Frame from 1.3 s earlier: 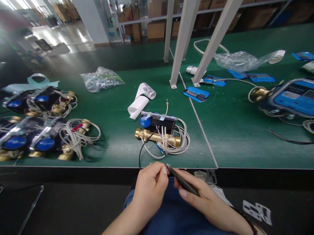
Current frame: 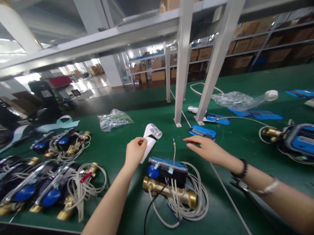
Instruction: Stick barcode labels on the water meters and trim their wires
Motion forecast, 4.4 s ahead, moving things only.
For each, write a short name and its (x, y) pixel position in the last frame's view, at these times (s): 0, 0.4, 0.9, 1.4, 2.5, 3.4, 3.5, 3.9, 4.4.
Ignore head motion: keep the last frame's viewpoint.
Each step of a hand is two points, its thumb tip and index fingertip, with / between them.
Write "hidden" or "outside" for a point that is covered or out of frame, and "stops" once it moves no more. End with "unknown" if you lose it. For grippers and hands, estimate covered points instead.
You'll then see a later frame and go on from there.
water meter with brass pipe and blue cap: (168, 181) (168, 181) (168, 181) (168, 181) (168, 181) (169, 179) (166, 184) (169, 196) (168, 196)
curled strip of barcode labels: (151, 137) (150, 135) (149, 136) (155, 144) (157, 141) (160, 143) stops
left hand: (148, 143)/(149, 143) (151, 136)/(153, 137) (152, 136)/(153, 137) (156, 137)/(156, 136) (154, 132)/(157, 135) (164, 185)/(167, 165) (159, 194)/(157, 172) (159, 207)/(155, 183) (160, 208)/(156, 186)
right hand: (186, 144)/(182, 142) (151, 128)/(150, 126) (153, 126)/(152, 123) (161, 136)/(159, 129) (161, 139)/(159, 138) (196, 155)/(191, 145) (193, 165)/(189, 154) (183, 193)/(181, 177) (186, 190)/(182, 175)

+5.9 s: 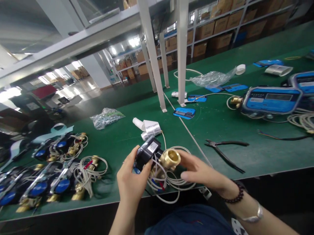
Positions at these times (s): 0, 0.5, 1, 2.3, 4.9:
water meter with brass pipe and blue cap: (155, 155) (163, 143) (165, 121) (144, 169) (87, 139)
water meter with brass pipe and blue cap: (269, 102) (269, 102) (269, 102) hidden (166, 156)
left hand: (148, 159)/(140, 146) (148, 177)/(144, 167) (200, 201)/(184, 166) (128, 168)/(135, 165) (162, 166)/(141, 149)
right hand: (174, 168)/(165, 151) (173, 143)/(172, 144) (177, 130)/(175, 130) (143, 158)/(141, 162) (171, 137)/(172, 145)

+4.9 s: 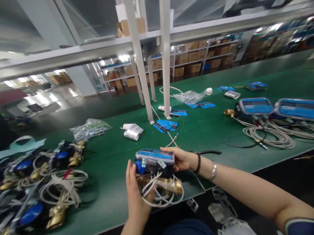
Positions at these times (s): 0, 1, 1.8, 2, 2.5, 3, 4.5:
water meter with brass pipe and blue cap: (156, 170) (148, 176) stops
black-handled wire cutters: (207, 153) (201, 148) (184, 153) (182, 157) (178, 203) (176, 193) (203, 165)
left hand: (152, 181)/(131, 164) (133, 175)/(136, 182) unknown
right hand: (159, 150)/(161, 158) (195, 149)/(196, 149) (180, 154)/(174, 150) (178, 158)/(171, 155) (174, 229)/(167, 201) (173, 207)/(168, 196) (203, 177)/(197, 166)

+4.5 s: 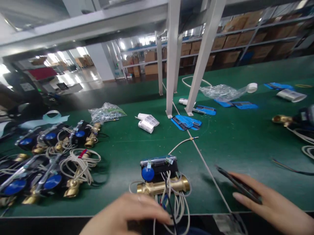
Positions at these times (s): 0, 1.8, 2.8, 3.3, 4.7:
water meter with brass pipe and blue cap: (160, 175) (160, 175) (149, 189) (151, 187) (157, 156)
black-handled wire cutters: (236, 183) (227, 164) stops
curled strip of barcode labels: (148, 122) (156, 130) (156, 133) stops
right hand: (229, 194)/(220, 177) (174, 126)/(173, 128) (153, 175)/(148, 155) (157, 169)/(152, 153) (170, 161)/(172, 163)

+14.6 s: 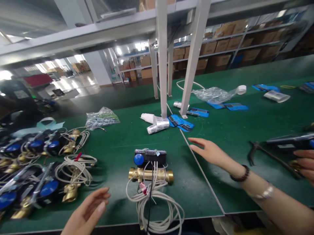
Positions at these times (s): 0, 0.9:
left hand: (105, 202)/(106, 193) (157, 127)/(155, 127)
right hand: (190, 144)/(187, 140) (160, 124)/(156, 120)

